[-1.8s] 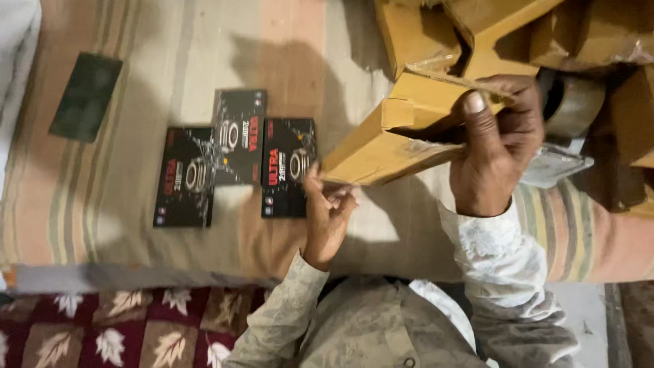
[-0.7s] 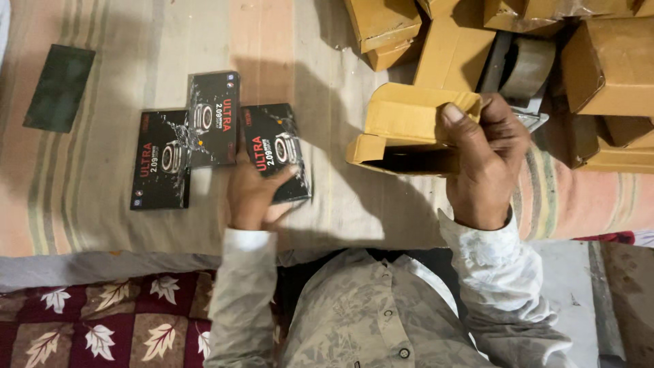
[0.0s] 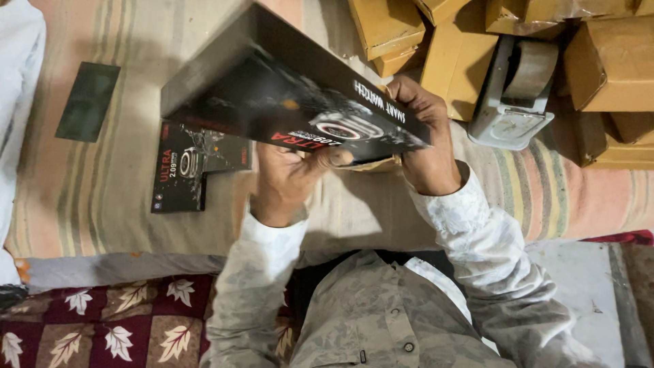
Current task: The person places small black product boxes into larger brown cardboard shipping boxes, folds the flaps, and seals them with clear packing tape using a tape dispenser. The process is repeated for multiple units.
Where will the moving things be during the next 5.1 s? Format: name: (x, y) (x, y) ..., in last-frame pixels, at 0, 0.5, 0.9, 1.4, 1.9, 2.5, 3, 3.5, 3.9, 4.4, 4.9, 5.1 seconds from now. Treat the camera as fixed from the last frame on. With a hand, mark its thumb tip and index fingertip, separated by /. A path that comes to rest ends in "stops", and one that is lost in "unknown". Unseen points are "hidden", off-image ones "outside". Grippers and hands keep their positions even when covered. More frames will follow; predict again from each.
slim brown cardboard box: (373, 162) (366, 129) (356, 111) (360, 114) (390, 120) (403, 126) (384, 126) (335, 147) (317, 148) stops
black smartwatch box: (291, 92) (247, 101) (283, 143) (362, 135) (400, 101) (416, 106) hidden hidden hidden hidden hidden hidden
left hand: (345, 159)/(337, 128) (287, 146)/(283, 129) (324, 154)/(314, 134) (356, 176)/(278, 93) (375, 124)/(364, 102) (383, 103)/(377, 76) (379, 116)/(366, 95) (371, 101)/(372, 55) (465, 157)/(467, 147) (475, 152)/(497, 140) (492, 133)/(474, 151) (501, 145)/(495, 150)
right hand: (380, 101)/(388, 110) (382, 96)/(396, 110) (380, 91)/(392, 107) (387, 86)/(405, 102) (451, 91)/(435, 74) (459, 80)/(439, 77) (423, 107)/(414, 92) (431, 155)/(441, 126) (535, 115)/(537, 116) (545, 103)/(549, 104) (521, 143)/(508, 150) (508, 147)/(499, 151)

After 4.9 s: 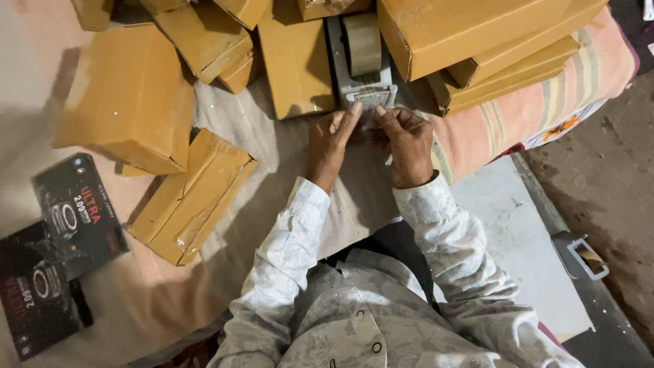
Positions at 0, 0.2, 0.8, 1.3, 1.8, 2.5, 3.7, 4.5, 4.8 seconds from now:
slim brown cardboard box: (194, 199) (194, 199) (194, 199) (221, 179) (236, 170) (231, 172) (240, 187) (254, 192) (244, 175)
strip of clear tape: (370, 114) (371, 121) (368, 141) (337, 171) (249, 181) (237, 176) hidden hidden hidden
left hand: (357, 109)/(353, 129) (367, 119)/(368, 122) (249, 150)/(229, 130) (237, 182)/(202, 124) (253, 198)/(199, 197) (237, 218)/(215, 163) (202, 190)/(180, 182) (261, 229)/(226, 184) (218, 185)/(187, 160)
right hand: (382, 110)/(376, 120) (375, 117)/(370, 123) (370, 141)/(369, 144) (340, 182)/(350, 125) (257, 190)/(268, 97) (239, 186)/(257, 106) (269, 168)/(276, 131) (290, 220)/(275, 155) (274, 150)/(285, 112)

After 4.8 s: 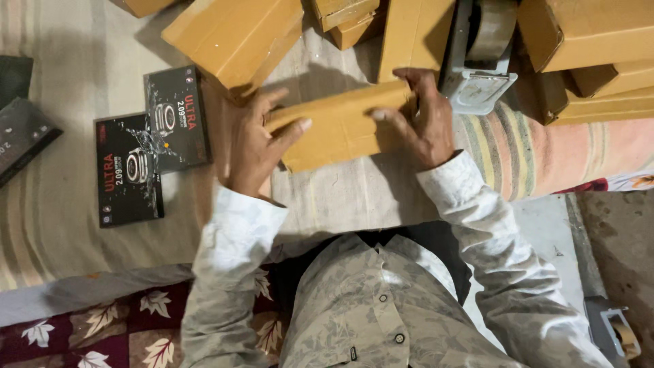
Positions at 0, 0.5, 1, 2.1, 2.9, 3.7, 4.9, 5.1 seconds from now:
slim brown cardboard box: (339, 127) (338, 134) (336, 130) (336, 126) (342, 124) outside hidden hidden
wide brown cardboard box: (235, 39) (235, 39) (235, 39) (235, 39) (235, 39) (235, 39) (338, 98) (326, 108)
left hand: (309, 129)/(285, 95) (312, 127)/(262, 113) (310, 123)/(270, 109) (337, 116)/(313, 91) (336, 123)/(318, 93) (281, 160)/(274, 149) (366, 192)/(376, 154) (342, 180)/(354, 164)
right hand: (376, 112)/(399, 78) (379, 109)/(394, 84) (371, 114)/(396, 85) (342, 116)/(354, 90) (349, 121)/(354, 90) (435, 32)/outside (374, 142)/(395, 89) (376, 125)/(381, 83)

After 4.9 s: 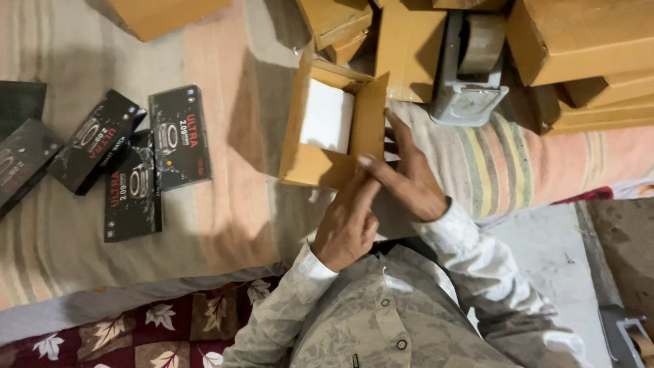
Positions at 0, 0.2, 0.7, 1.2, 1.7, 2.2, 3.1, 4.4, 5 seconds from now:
black smartwatch box: (181, 137) (181, 137) (181, 137) (184, 132) (293, 118) (363, 152) hidden hidden hidden
wide brown cardboard box: (333, 123) (324, 131) (341, 139) (336, 150) (354, 149) (343, 162) (338, 166) (328, 123) (328, 123)
left hand: (368, 208)/(375, 172) (343, 197)/(353, 182) (224, 142)/(188, 133) (214, 137)/(154, 106) (323, 176)/(265, 99) (318, 169)/(315, 146) (328, 182)/(301, 154) (437, 135)/(470, 107) (423, 147)/(424, 142)
right hand: (373, 161)/(391, 111) (375, 145)/(378, 105) (375, 98)/(386, 76) (371, 150)/(381, 111) (384, 135)/(377, 94) (394, 118)/(382, 106) (373, 136)/(362, 125) (498, 68)/(503, 64) (465, 111)/(462, 124)

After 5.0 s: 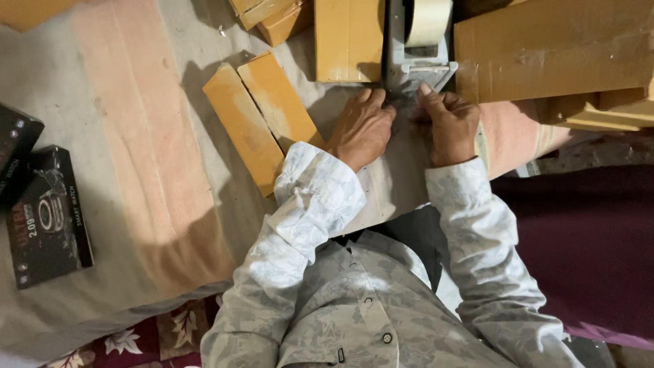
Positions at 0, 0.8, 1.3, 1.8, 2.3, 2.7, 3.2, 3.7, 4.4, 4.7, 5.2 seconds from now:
wide brown cardboard box: (262, 118) (242, 125) (263, 138) (227, 166) (221, 160) (221, 163) (227, 161) (224, 159) (225, 153) (239, 128) (237, 134)
strip of clear tape: (417, 94) (299, 153) (302, 164) (226, 149) (228, 153) (237, 155) (234, 152) (228, 157) hidden hidden hidden
left hand: (380, 126)/(380, 119) (283, 168)/(245, 137) (255, 114)/(217, 72) (217, 170)/(183, 140) (217, 171)/(183, 144) (216, 172)/(183, 145) (215, 174)/(180, 145) (218, 184)/(179, 149) (221, 173)/(172, 139) (202, 124)/(176, 112) (200, 114)/(191, 107)
right hand: (424, 87)/(421, 102) (325, 143)/(319, 160) (317, 158)/(307, 167) (235, 132)/(254, 143) (230, 140)/(247, 136) (245, 143)/(250, 133) (297, 111)/(338, 103) (226, 205)/(232, 123) (273, 159)/(288, 105) (264, 103)/(288, 74) (245, 108)/(259, 80)

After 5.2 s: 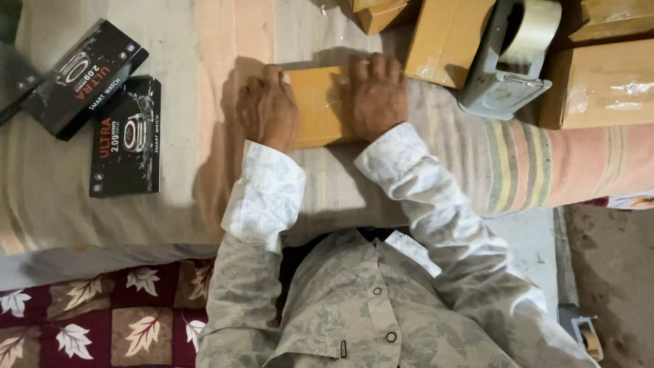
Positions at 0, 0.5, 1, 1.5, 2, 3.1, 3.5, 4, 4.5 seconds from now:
wide brown cardboard box: (327, 106) (325, 107) (336, 109) (327, 122) (346, 133) (339, 139) (339, 124) (352, 169) (330, 115)
left hand: (291, 81)/(282, 73) (307, 75)/(298, 77) (301, 66)/(290, 81) (352, 175)/(335, 173) (337, 81)/(327, 68) (328, 94)/(295, 92) (324, 120)/(262, 92) (321, 160)/(294, 115) (308, 115)/(287, 91)
right hand: (336, 85)/(354, 63) (334, 77)/(349, 72) (368, 96)/(389, 70) (315, 76)/(314, 42) (369, 140)/(394, 109) (337, 95)/(371, 90) (366, 114)/(412, 72) (395, 188)/(408, 133) (358, 111)/(406, 56)

